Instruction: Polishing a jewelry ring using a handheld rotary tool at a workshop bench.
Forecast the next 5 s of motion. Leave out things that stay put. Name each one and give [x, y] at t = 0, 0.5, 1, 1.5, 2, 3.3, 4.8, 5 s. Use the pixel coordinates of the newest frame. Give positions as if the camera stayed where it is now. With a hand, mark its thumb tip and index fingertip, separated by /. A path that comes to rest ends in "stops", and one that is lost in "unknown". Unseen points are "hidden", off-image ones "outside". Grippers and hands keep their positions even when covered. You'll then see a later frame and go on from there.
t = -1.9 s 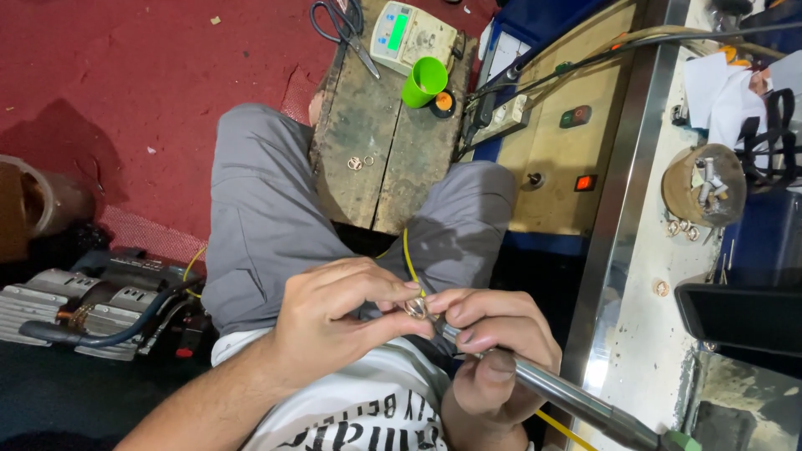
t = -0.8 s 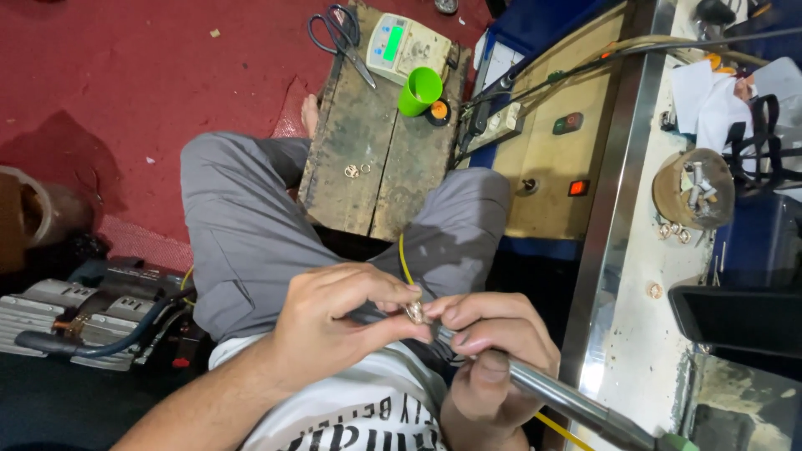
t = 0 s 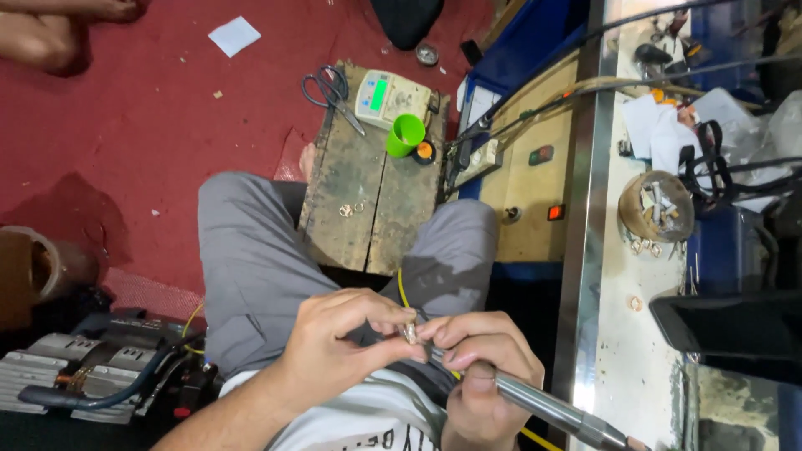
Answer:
gold ring: [410, 332] [416, 339] [414, 342] [413, 345] [408, 347] [405, 348] stops
metal rotary tool handpiece: [529, 398] [534, 407] [526, 415] [520, 411] [520, 414] [515, 413] [511, 414] [508, 413]
left hand: [425, 362]/[411, 324] [433, 367]/[415, 328] [429, 366]/[410, 333] [428, 365]/[412, 335] [420, 363]/[409, 336] [422, 370]/[406, 338] [418, 386]/[397, 334] [420, 383]/[397, 336]
right hand: [481, 374]/[449, 367] [497, 378]/[463, 375] [491, 387]/[459, 382] [496, 401]/[467, 386] [491, 396]/[456, 386] [487, 403]/[459, 388] [480, 398]/[455, 389] [476, 400]/[450, 387]

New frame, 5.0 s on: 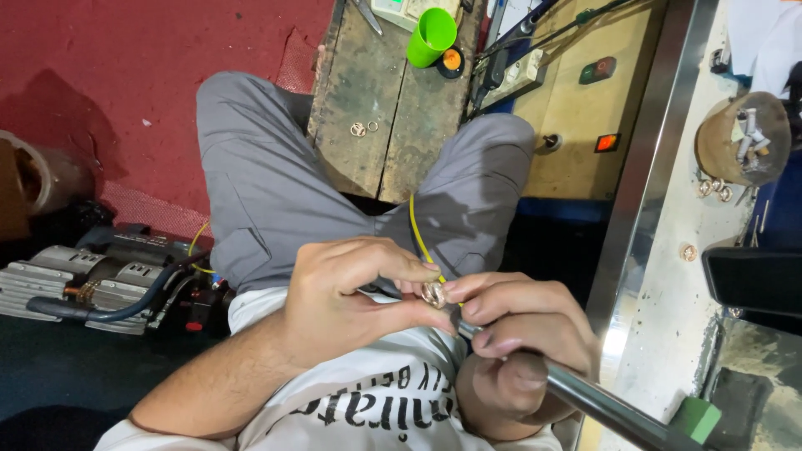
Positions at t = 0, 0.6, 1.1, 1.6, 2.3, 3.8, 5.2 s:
gold ring: [434, 294] [431, 290] [434, 292] [438, 294] [414, 290] [431, 304] [430, 306]
metal rotary tool handpiece: [570, 386] [571, 378] [572, 378] [574, 375] [623, 376] [577, 383] [570, 392]
left hand: [452, 335]/[429, 282] [452, 326]/[428, 280] [454, 327]/[432, 282] [455, 327]/[434, 280] [413, 326]/[427, 274] [449, 337]/[437, 281] [451, 330]/[431, 295]
right hand: [538, 373]/[490, 343] [532, 354]/[484, 333] [539, 356]/[489, 335] [540, 354]/[491, 336] [615, 389]/[594, 329] [555, 377]/[514, 345] [537, 375]/[496, 354]

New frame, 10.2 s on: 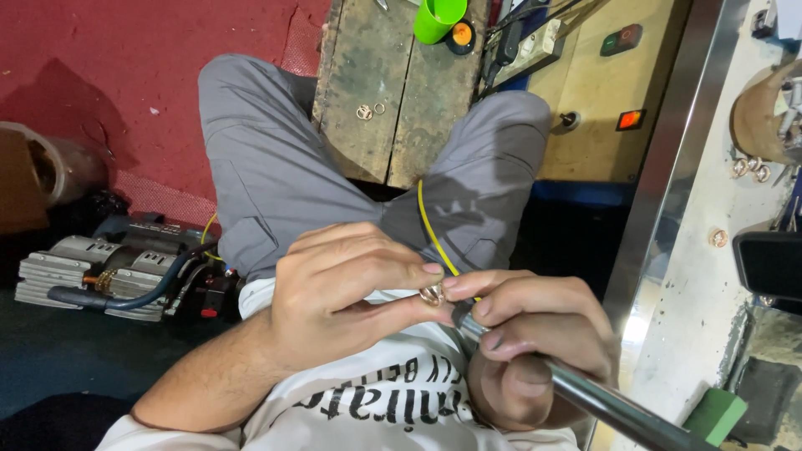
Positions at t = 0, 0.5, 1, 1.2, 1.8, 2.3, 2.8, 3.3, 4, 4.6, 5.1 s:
gold ring: [431, 294] [431, 294] [434, 296] [435, 297] [438, 301] [436, 297] [434, 293] [432, 290] [431, 288] [438, 280] [435, 273]
metal rotary tool handpiece: [573, 386] [574, 379] [573, 378] [573, 383] [577, 386] [580, 380] [577, 379] [573, 380] [579, 383] [614, 377] [590, 363]
left hand: [458, 323]/[431, 282] [457, 319]/[432, 281] [457, 322]/[431, 284] [456, 319]/[436, 286] [454, 315]/[439, 287] [458, 318]/[438, 284] [457, 319]/[434, 281] [455, 320]/[430, 278] [458, 325]/[431, 276] [455, 306]/[448, 261] [453, 296]/[446, 254]
right hand: [541, 374]/[499, 346] [541, 363]/[498, 340] [541, 363]/[500, 345] [539, 370]/[497, 346] [542, 375]/[502, 351] [546, 371]/[502, 348] [540, 360]/[500, 344] [534, 360]/[491, 337] [539, 359]/[496, 337] [620, 411]/[581, 333] [572, 340]/[582, 310]

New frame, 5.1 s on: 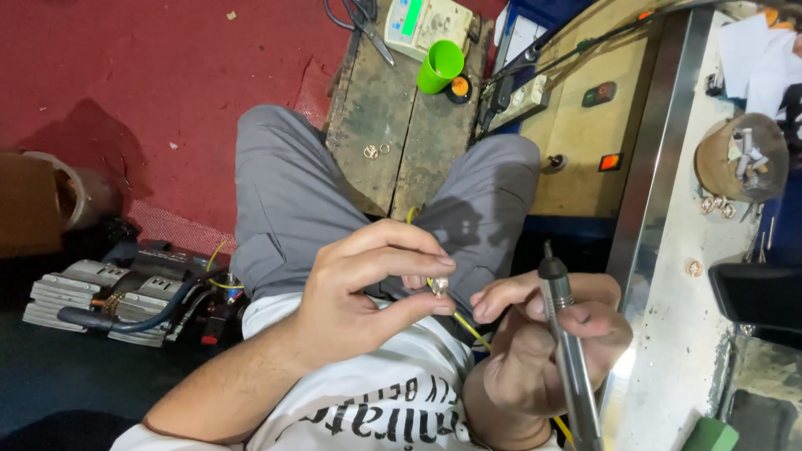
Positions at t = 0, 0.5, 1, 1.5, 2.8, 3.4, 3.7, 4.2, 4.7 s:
gold ring: [437, 286] [449, 301] [449, 305] [447, 302] stops
metal rotary tool handpiece: [570, 357] [584, 375] [572, 381] [561, 379] [562, 368] [561, 364] [562, 366] [563, 370] [566, 371]
left hand: [453, 307]/[447, 268] [462, 328]/[451, 282] [465, 325]/[449, 290] [459, 321]/[447, 291] [457, 306]/[453, 284] [456, 305]/[447, 284] [457, 308]/[447, 283] [458, 312]/[445, 284] [458, 320]/[443, 285]
right hand: [554, 337]/[563, 313] [566, 381]/[532, 338] [551, 378]/[526, 357] [542, 374]/[515, 346] [545, 363]/[518, 337] [542, 353]/[513, 331] [542, 352]/[513, 332] [542, 355]/[513, 338] [545, 359]/[510, 343]

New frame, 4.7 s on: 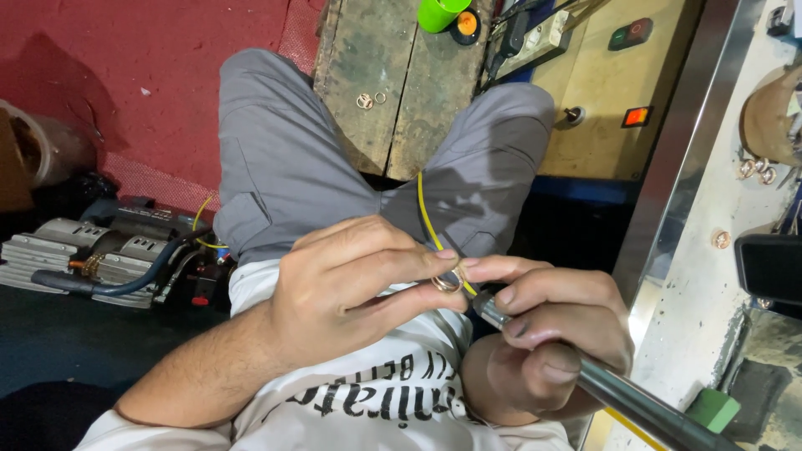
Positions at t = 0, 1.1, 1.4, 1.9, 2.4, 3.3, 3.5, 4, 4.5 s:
left hand: [462, 305]/[445, 267] [463, 301]/[449, 267] [464, 301]/[451, 269] [458, 303]/[451, 277] stops

